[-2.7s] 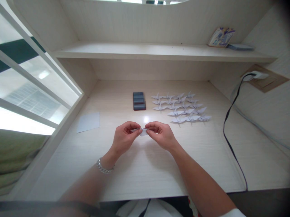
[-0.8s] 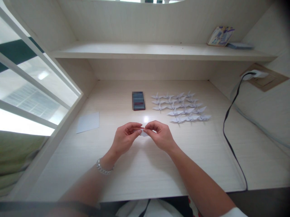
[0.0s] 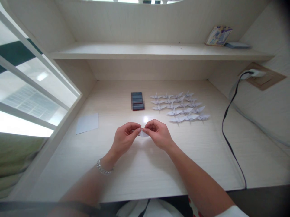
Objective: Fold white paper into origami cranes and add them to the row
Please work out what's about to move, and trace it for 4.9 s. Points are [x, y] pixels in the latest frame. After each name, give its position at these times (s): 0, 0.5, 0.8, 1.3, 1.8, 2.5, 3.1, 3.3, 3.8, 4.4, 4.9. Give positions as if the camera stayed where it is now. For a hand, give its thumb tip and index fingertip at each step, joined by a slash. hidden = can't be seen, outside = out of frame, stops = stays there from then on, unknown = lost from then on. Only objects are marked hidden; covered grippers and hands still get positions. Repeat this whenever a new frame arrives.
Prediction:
partly folded white paper: [143, 133] [143, 133] [142, 133] [142, 133] [142, 132] [144, 135] [143, 137] [143, 139] [146, 136] [143, 138] [144, 138]
left hand: [141, 131]/[141, 127] [141, 129]/[139, 126] [141, 129]/[140, 126] [141, 130]/[138, 126] [140, 129]/[138, 127] [141, 131]/[138, 128] [142, 135]/[143, 136] [142, 137]/[143, 141] [137, 133]/[140, 135] [140, 137]/[143, 139] [142, 136]/[143, 138]
right hand: [143, 130]/[145, 129] [144, 130]/[144, 127] [144, 131]/[145, 127] [145, 131]/[144, 128] [147, 129]/[145, 125] [151, 133]/[147, 135] [146, 134]/[144, 136] [146, 137]/[144, 139] [152, 133]/[150, 134] [147, 135]/[145, 137] [149, 135]/[144, 137]

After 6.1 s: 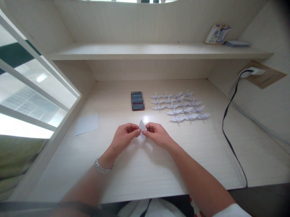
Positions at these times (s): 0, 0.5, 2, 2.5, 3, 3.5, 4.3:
partly folded white paper: [142, 127] [142, 129] [142, 132] [143, 134] stops
right hand: [143, 132]/[142, 132] [145, 129]/[143, 126] [144, 132]/[142, 132] stops

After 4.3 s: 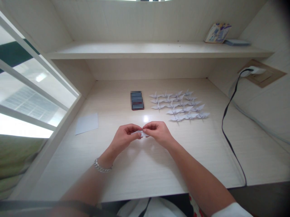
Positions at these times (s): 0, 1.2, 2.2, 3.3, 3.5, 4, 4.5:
right hand: [143, 131]/[142, 130] [144, 131]/[142, 130] [143, 131]/[142, 130] [143, 133]/[144, 131] [144, 134]/[144, 131] [148, 134]/[144, 131] [148, 136]/[145, 132]

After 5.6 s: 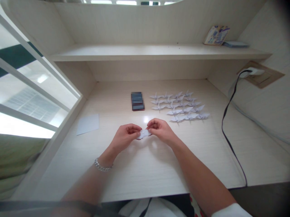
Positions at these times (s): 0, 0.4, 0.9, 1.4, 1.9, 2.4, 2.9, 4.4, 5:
partly folded white paper: [144, 133] [143, 125] [144, 133] [145, 133] [143, 133] [142, 134] [143, 134] [143, 133] [142, 131]
left hand: [142, 134]/[142, 130] [139, 127]/[138, 124] [141, 132]/[143, 128] [141, 132]/[142, 132] [142, 132]/[143, 130] [142, 132]/[142, 130] [142, 133]/[142, 133] [141, 132]/[138, 127] [141, 132]/[139, 127]
right hand: [150, 131]/[148, 127] [144, 129]/[146, 120] [147, 134]/[144, 123] [149, 124]/[147, 124] [144, 131]/[143, 131] stops

